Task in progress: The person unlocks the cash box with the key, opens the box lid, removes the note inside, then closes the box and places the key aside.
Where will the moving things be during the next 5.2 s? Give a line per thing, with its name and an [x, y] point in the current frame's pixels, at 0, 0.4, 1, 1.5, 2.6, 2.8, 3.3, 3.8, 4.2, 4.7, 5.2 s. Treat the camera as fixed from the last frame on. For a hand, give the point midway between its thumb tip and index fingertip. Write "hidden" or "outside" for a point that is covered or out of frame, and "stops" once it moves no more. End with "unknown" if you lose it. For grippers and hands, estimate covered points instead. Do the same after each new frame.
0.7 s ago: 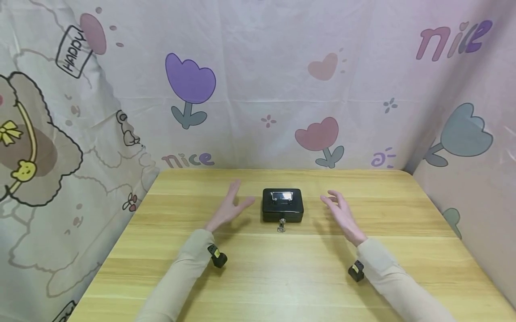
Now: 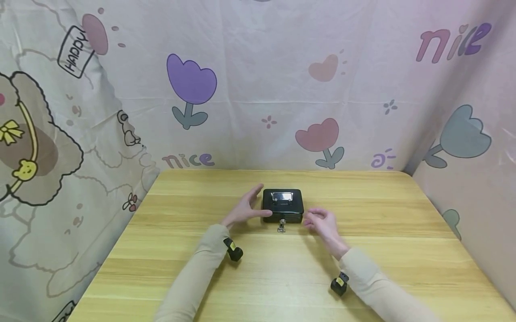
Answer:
right hand: [302, 215] [291, 222] [281, 227] [281, 228] [299, 212] [300, 206] [297, 202] [296, 204] [296, 204] [295, 201] [295, 195]

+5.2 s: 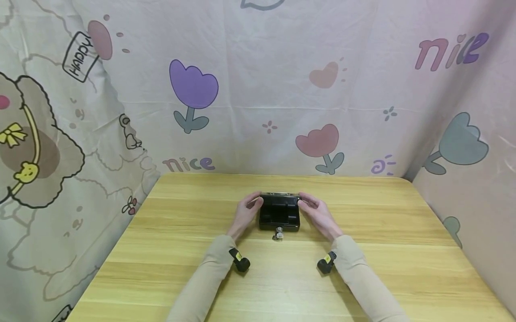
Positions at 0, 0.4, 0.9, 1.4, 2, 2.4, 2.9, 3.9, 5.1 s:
left hand: [257, 198] [255, 195] [255, 193] [255, 194] [257, 198] [262, 207] [262, 211] stops
right hand: [295, 199] [295, 196] [295, 194] [295, 194] [295, 193] [296, 194] [287, 202] [273, 215] [273, 216]

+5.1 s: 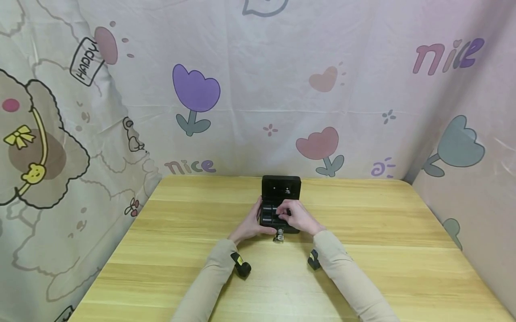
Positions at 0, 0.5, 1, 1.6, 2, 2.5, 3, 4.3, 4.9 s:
black coin tray: [278, 215] [279, 213] [292, 211] [314, 208] [321, 210] stops
right hand: [274, 217] [276, 216] [289, 214] [310, 214] [317, 214] [320, 215] [318, 214] [319, 213] [314, 213]

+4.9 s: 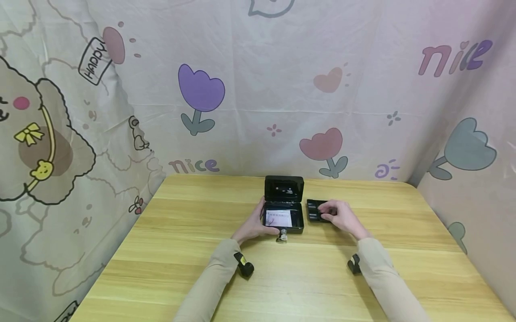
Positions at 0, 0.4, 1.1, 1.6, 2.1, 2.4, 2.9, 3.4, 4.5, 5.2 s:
folded purple banknote: [278, 218] [278, 218] [278, 218] [278, 218] [278, 218] [278, 218] [278, 218] [278, 219] [279, 218] [294, 217]
right hand: [317, 214] [311, 214] [294, 215] [283, 214] [278, 214] [275, 213] [271, 215] [271, 216] [271, 211] [285, 208]

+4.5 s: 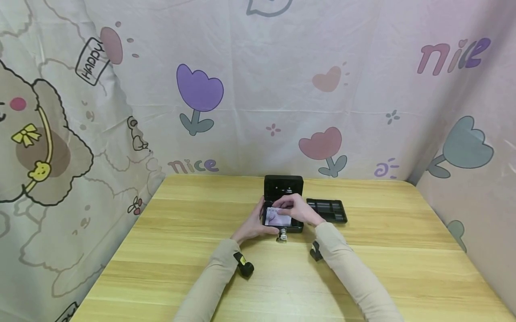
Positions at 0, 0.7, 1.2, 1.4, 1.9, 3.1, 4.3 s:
folded purple banknote: [278, 217] [294, 216] [312, 229] [317, 232] [325, 239] [325, 242] [320, 240]
right hand: [271, 211] [285, 207] [304, 220] [308, 224] [315, 232] [317, 236] [302, 223]

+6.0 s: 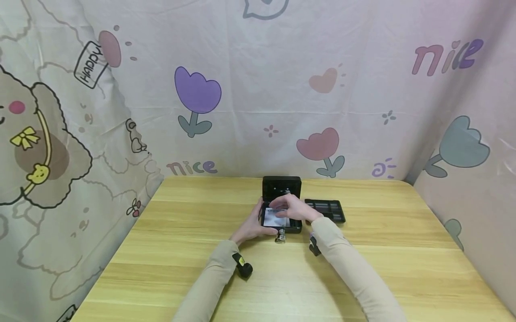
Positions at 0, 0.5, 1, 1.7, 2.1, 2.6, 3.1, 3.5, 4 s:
folded pale blue banknote: [277, 218] [277, 218] [276, 218] [278, 218] [278, 217] [280, 213] [289, 213] [307, 221] [330, 229]
right hand: [268, 213] [268, 213] [266, 211] [266, 211] [266, 212] [270, 204] [280, 204] [297, 213] [321, 220]

